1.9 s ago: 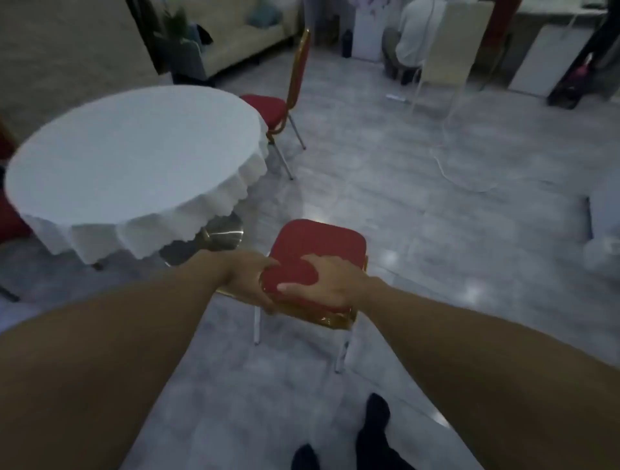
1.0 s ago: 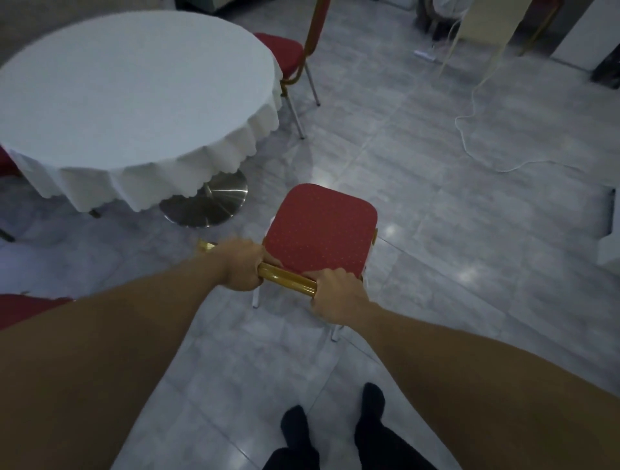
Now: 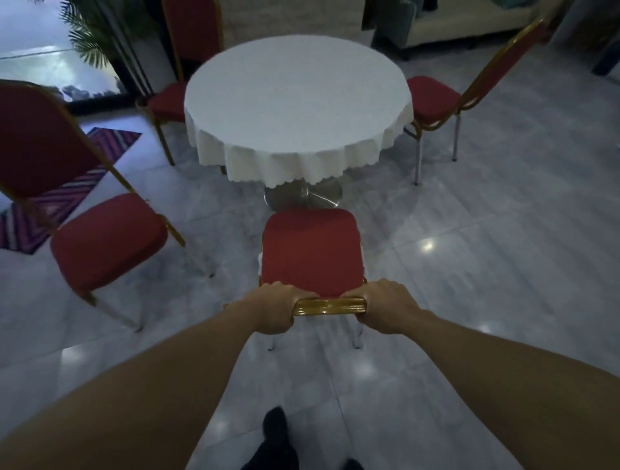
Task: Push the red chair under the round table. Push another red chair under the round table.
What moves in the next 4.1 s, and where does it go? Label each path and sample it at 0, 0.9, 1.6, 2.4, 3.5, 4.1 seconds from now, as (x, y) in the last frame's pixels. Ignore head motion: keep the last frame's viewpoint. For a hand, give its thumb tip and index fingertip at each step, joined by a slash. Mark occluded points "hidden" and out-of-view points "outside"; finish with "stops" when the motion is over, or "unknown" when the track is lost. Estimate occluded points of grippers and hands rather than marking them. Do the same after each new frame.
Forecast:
red chair with gold frame: (312, 264) (308, 211) (330, 218) stops
left hand: (288, 314)/(321, 301) (284, 189)/(312, 186) (373, 124)/(351, 131) (519, 31)/(490, 38) outside (563, 6)/(535, 5)
right hand: (361, 307)/(344, 307) (345, 192)/(340, 194) (370, 132)/(375, 147) (533, 14)/(529, 41) outside (574, 1)/outside

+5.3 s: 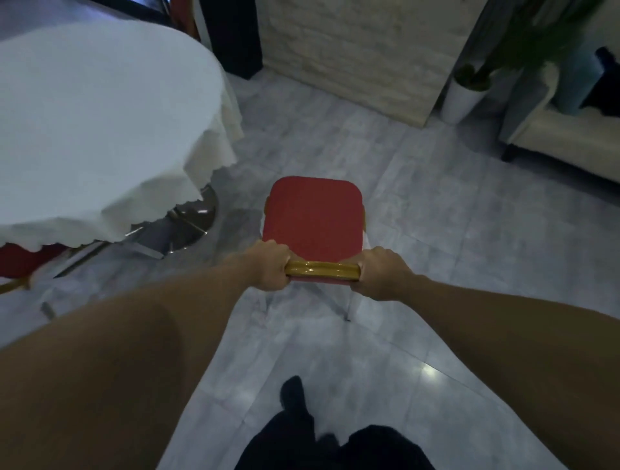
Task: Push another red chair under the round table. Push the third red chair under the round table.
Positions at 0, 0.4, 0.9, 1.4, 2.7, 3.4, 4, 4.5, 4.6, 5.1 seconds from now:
red chair with gold frame: (315, 233) (294, 222) (273, 235) (245, 220) (228, 240) stops
left hand: (289, 274)/(304, 271) (315, 259)/(324, 249) (352, 249)/(355, 231) (300, 215)/(309, 197) (245, 52)/(216, 73) outside outside outside outside outside
right hand: (351, 279)/(339, 278) (369, 239)/(358, 244) (379, 207)/(368, 215) (330, 179)/(318, 186) (251, 54)/(252, 61) outside outside outside outside outside

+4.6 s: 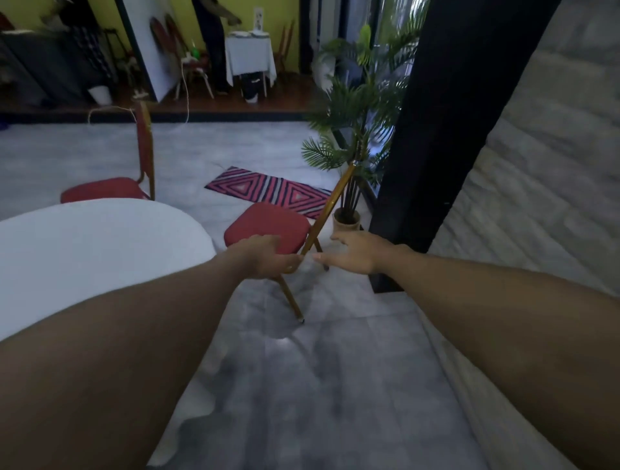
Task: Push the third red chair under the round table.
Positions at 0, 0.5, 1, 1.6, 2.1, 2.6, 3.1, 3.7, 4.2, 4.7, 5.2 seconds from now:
red chair with gold frame and gold legs: (286, 228) (286, 228) (286, 228) (295, 214) (274, 211) (246, 214) (228, 215) (222, 208) (243, 205) (246, 210) (232, 226)
left hand: (307, 255)/(280, 241) (343, 201)/(319, 198) (343, 169)/(317, 174) (345, 195)/(338, 195) (317, 191)/(313, 187) (291, 182)/(286, 179) (274, 173)/(266, 172) (271, 161)/(264, 169) (286, 149)/(273, 152) (287, 153)/(274, 156) (268, 168)/(257, 170)
right hand: (314, 255)/(329, 241) (344, 196)/(353, 187) (349, 173)/(348, 157) (353, 183)/(335, 178) (325, 172)/(319, 180) (294, 166)/(291, 173) (268, 158)/(268, 165) (260, 148)/(261, 151) (264, 139)/(268, 141) (262, 144)/(266, 141) (245, 157)/(250, 158)

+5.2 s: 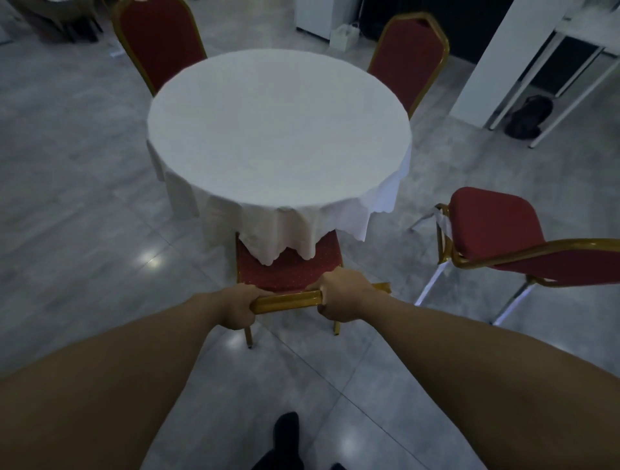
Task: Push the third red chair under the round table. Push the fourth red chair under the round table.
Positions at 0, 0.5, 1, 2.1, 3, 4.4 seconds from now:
red chair with gold frame and gold legs: (291, 276) (288, 270) (439, 233) stops
red chair with gold frame: (513, 242) (513, 242) (513, 242) (513, 242) (501, 237) (455, 233)
left hand: (248, 311)/(277, 302) (248, 303)/(273, 279) (341, 220)/(327, 204) outside (614, 255)/(617, 252) outside
right hand: (324, 302)/(316, 311) (301, 296)/(304, 294) (348, 208)/(367, 213) outside outside outside

